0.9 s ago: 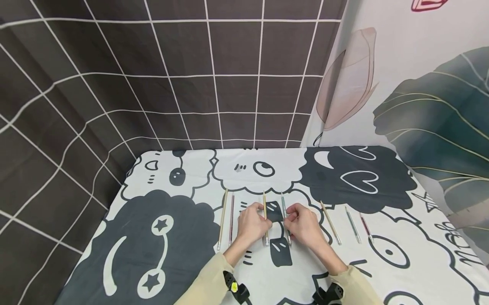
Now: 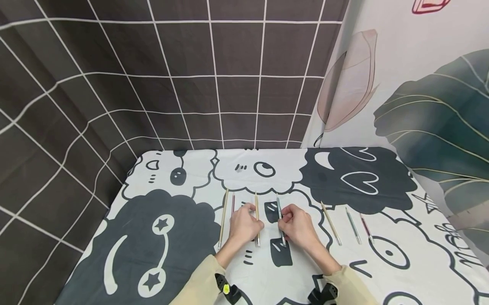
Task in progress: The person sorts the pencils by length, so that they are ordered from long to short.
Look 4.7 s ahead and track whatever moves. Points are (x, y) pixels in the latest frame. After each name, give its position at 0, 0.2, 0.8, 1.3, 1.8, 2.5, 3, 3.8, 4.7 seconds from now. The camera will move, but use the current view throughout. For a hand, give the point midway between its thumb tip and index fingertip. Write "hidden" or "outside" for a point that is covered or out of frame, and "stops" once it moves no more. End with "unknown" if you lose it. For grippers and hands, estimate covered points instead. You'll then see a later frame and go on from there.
gold pencil: (258, 219) (255, 219) (249, 218) (246, 218) (244, 220) stops
teal pencil: (281, 220) (280, 220) (277, 221) (277, 221) (274, 221) (268, 221) (267, 222) (262, 222) (256, 223)
left hand: (260, 218) (257, 217) (252, 216) (250, 216) (247, 218) stops
right hand: (286, 220) (284, 220) (282, 220) (282, 220) (278, 220) (272, 220) (270, 221) (265, 222) (259, 224)

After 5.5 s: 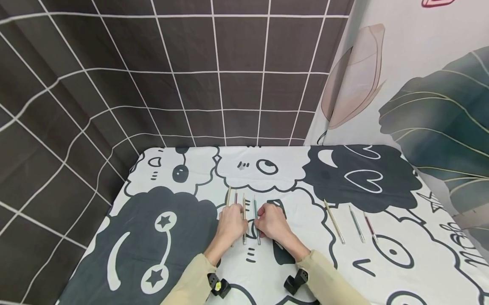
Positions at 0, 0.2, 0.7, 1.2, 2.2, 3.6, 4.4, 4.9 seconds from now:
left hand: (246, 219) (246, 219) (246, 219) (246, 221) (247, 216) (267, 212) (283, 218) (289, 218)
right hand: (261, 220) (260, 220) (259, 220) (258, 220) (258, 220) (292, 215) (314, 216) (328, 216)

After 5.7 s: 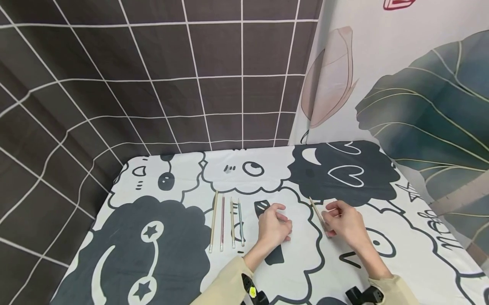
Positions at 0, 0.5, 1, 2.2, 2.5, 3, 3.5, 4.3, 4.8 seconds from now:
left hand: (292, 217) (298, 218) (308, 218) (320, 214) (323, 214) (323, 214) (324, 215) (322, 220) (322, 220)
right hand: (330, 213) (338, 212) (342, 212) (348, 214) (348, 215) (349, 215) (350, 214) (350, 215) (347, 217)

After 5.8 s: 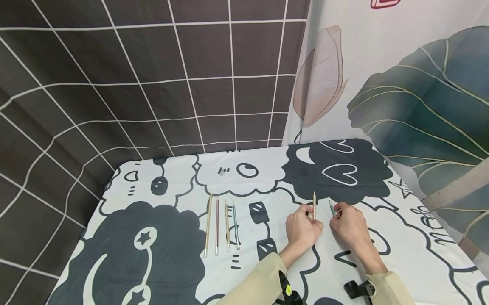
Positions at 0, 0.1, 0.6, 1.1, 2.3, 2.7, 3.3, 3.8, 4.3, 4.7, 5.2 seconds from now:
gold pencil: (314, 213) (314, 213) (310, 211) (304, 212) (283, 212) (272, 213) (261, 213) (256, 214) (251, 215) (248, 218) (246, 219)
short teal pencil: (334, 213) (334, 212) (333, 213) (330, 215) (312, 215) (306, 215) (299, 216) (295, 217) (291, 217) (283, 216) (280, 217)
left hand: (320, 219) (320, 219) (316, 216) (310, 215) (288, 214) (276, 216) (266, 217) (260, 218) (255, 218) (253, 220) (249, 221)
right hand: (342, 217) (342, 217) (340, 216) (337, 214) (318, 213) (312, 212) (304, 212) (300, 212) (295, 212) (288, 214) (286, 214)

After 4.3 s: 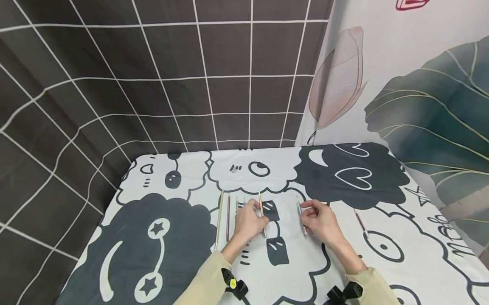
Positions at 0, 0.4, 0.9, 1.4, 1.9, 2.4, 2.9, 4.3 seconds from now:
short teal pencil: (302, 218) (294, 216) (291, 217) (290, 218) (290, 218) (290, 218) (290, 218) (284, 219)
left hand: (266, 216) (263, 218) (260, 219) (259, 221) (259, 222) stops
right hand: (307, 213) (299, 214) (297, 215) (295, 216) (295, 217) (295, 217) (295, 217) (289, 217)

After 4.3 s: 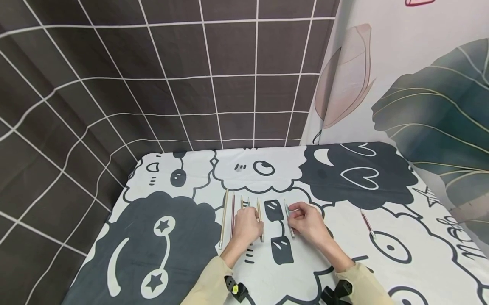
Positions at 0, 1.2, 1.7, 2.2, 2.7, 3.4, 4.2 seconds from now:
short teal pencil: (289, 219) (276, 218) (271, 219) (271, 219) stops
right hand: (294, 216) (279, 217) (275, 219) (275, 220) (274, 219) (274, 218) (288, 218)

